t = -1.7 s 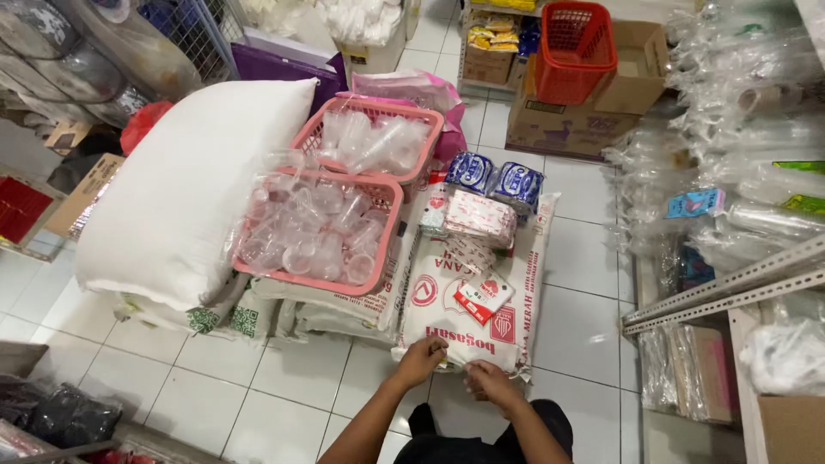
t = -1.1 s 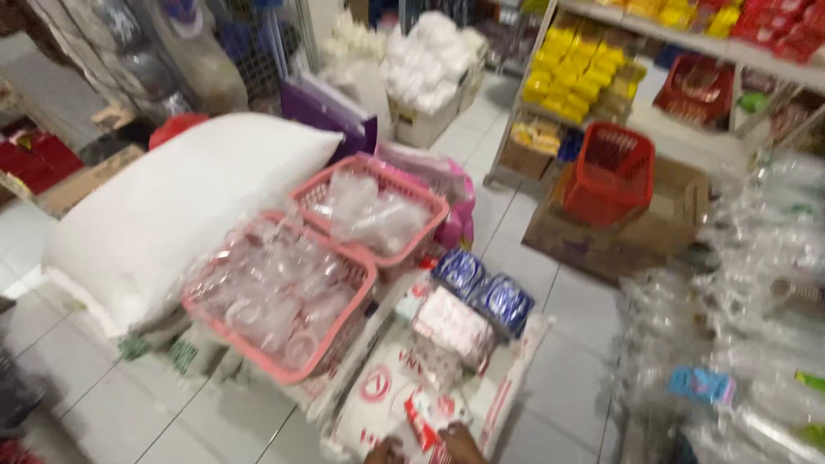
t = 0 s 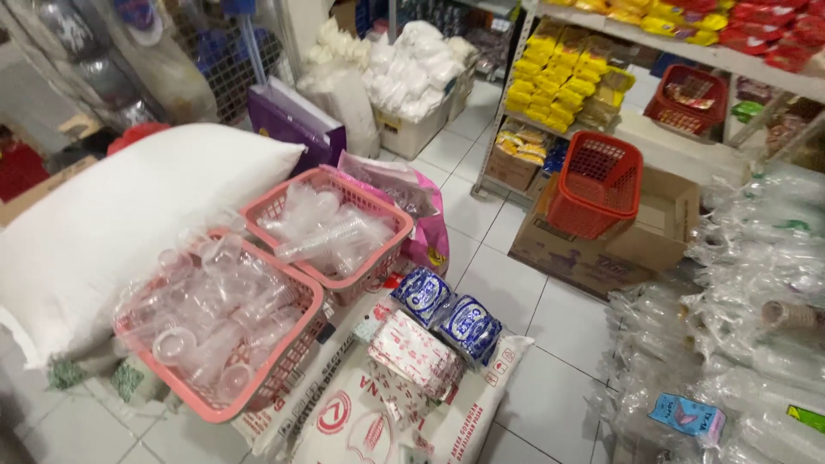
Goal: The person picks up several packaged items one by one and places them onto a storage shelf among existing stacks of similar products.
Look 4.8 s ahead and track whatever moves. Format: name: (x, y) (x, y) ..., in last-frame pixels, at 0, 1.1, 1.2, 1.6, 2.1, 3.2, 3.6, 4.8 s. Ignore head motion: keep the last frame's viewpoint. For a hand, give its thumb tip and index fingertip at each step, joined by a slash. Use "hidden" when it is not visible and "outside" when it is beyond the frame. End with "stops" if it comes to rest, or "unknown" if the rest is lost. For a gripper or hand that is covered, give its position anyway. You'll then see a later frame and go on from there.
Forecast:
left hand: (403, 459)/(381, 423) outside outside outside unknown
right hand: (411, 449)/(413, 436) outside outside outside unknown

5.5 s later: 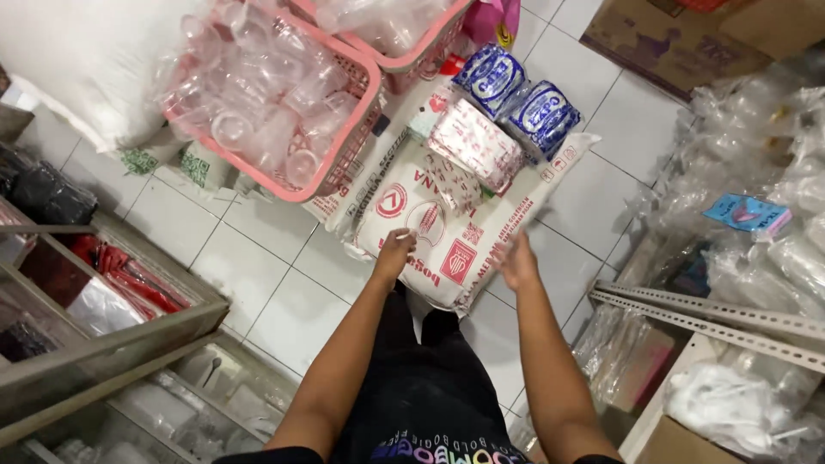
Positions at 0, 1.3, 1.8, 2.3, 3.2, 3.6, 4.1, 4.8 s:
bundle of white packets with red print: (476, 144) (489, 143) (481, 132) (462, 148) (441, 176) (421, 189) (423, 188) (430, 172)
left hand: (412, 238)/(410, 235) (441, 159)/(450, 158) (436, 146)/(445, 147) (430, 151)/(445, 151) (413, 184)/(431, 184) (400, 189)/(419, 189) (397, 186)/(415, 187) (385, 182)/(401, 189)
right hand: (524, 228)/(507, 234) (546, 176)/(535, 174) (526, 142)/(518, 139) (498, 177)/(498, 170) (475, 176)/(482, 177) (453, 190)/(455, 192) (481, 207)/(461, 211) (471, 203)/(457, 208)

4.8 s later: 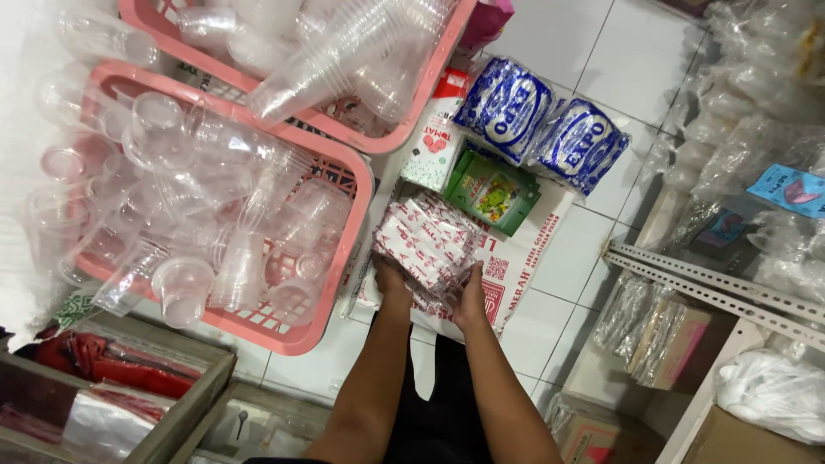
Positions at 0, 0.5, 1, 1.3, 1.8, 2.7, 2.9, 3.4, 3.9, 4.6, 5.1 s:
bundle of white packets with red print: (424, 240) (430, 268) stops
narrow red and white Tomat packet: (434, 131) (434, 131) (434, 131) (437, 156) (410, 287) outside outside outside outside outside outside
left hand: (372, 252)/(392, 250) (382, 268)/(389, 273) (423, 216)/(414, 206) (414, 224)/(406, 210) (381, 269)/(420, 272) outside outside outside outside outside outside
right hand: (480, 265)/(463, 264) (489, 283)/(488, 278) (436, 186)/(448, 192) (436, 186)/(447, 201) (450, 260)/(442, 266) outside outside outside outside outside outside

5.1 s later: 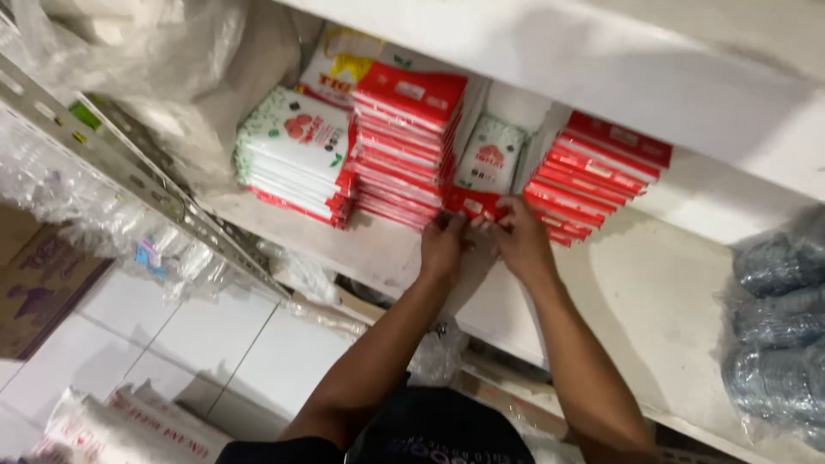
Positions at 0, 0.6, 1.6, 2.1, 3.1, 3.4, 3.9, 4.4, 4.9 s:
left hand: (459, 214)/(465, 212) (451, 220)/(456, 235) outside outside outside outside outside outside outside
right hand: (489, 224)/(497, 207) (496, 210)/(506, 211) outside outside outside outside outside outside outside

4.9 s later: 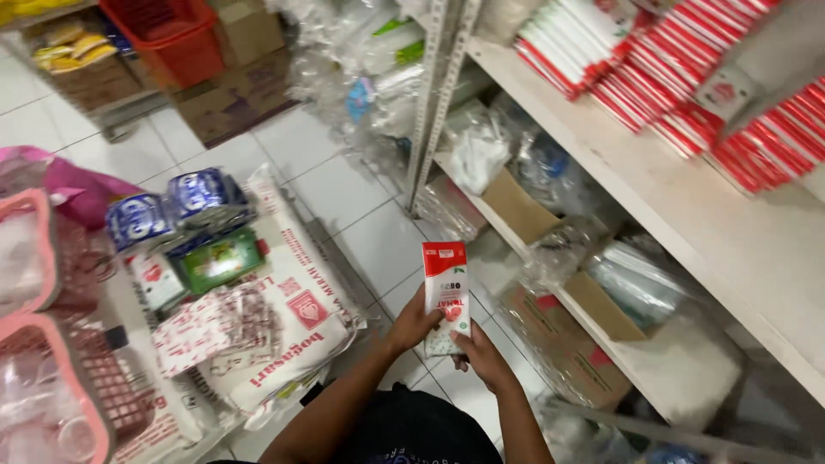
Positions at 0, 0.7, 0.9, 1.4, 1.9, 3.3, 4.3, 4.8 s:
narrow red and white Tomat packet: (446, 296) (610, 238) (683, 185) (703, 203) (709, 165) (719, 121) stops
left hand: (440, 314)/(437, 279) (593, 254)/(603, 217) (648, 204)/(662, 164) (676, 156)/(670, 146) (657, 166)/(660, 164) (562, 228)/(563, 220) (325, 421)/(322, 415) (263, 349)/(263, 346)
right hand: (455, 334)/(450, 325) (586, 279)/(587, 265) (650, 226)/(654, 216) (721, 247)/(718, 226) outside/(776, 159) (565, 234)/(564, 245) (334, 402)/(342, 407) (271, 312)/(273, 322)

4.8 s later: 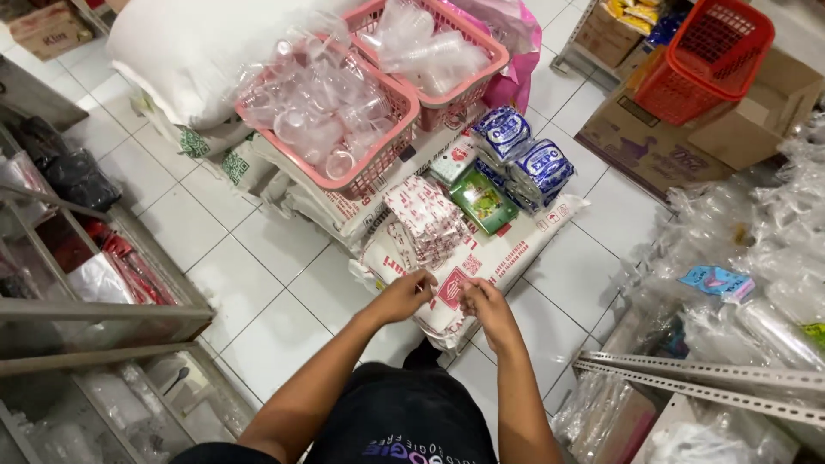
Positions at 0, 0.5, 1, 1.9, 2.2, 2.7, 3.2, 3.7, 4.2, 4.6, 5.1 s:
narrow red and white Tomat packet: (455, 157) (455, 157) (455, 157) (453, 165) (438, 235) (499, 400) outside outside outside outside outside
left hand: (432, 292)/(433, 288) (440, 252)/(442, 251) (453, 182)/(457, 182) (426, 156)/(440, 166) (426, 196)/(446, 211) (508, 346)/(521, 354) outside outside outside outside outside
right hand: (468, 287)/(458, 290) (498, 266)/(488, 269) (487, 219)/(480, 218) (458, 171)/(453, 179) (458, 245)/(447, 248) (541, 451)/(528, 434) outside outside outside outside outside

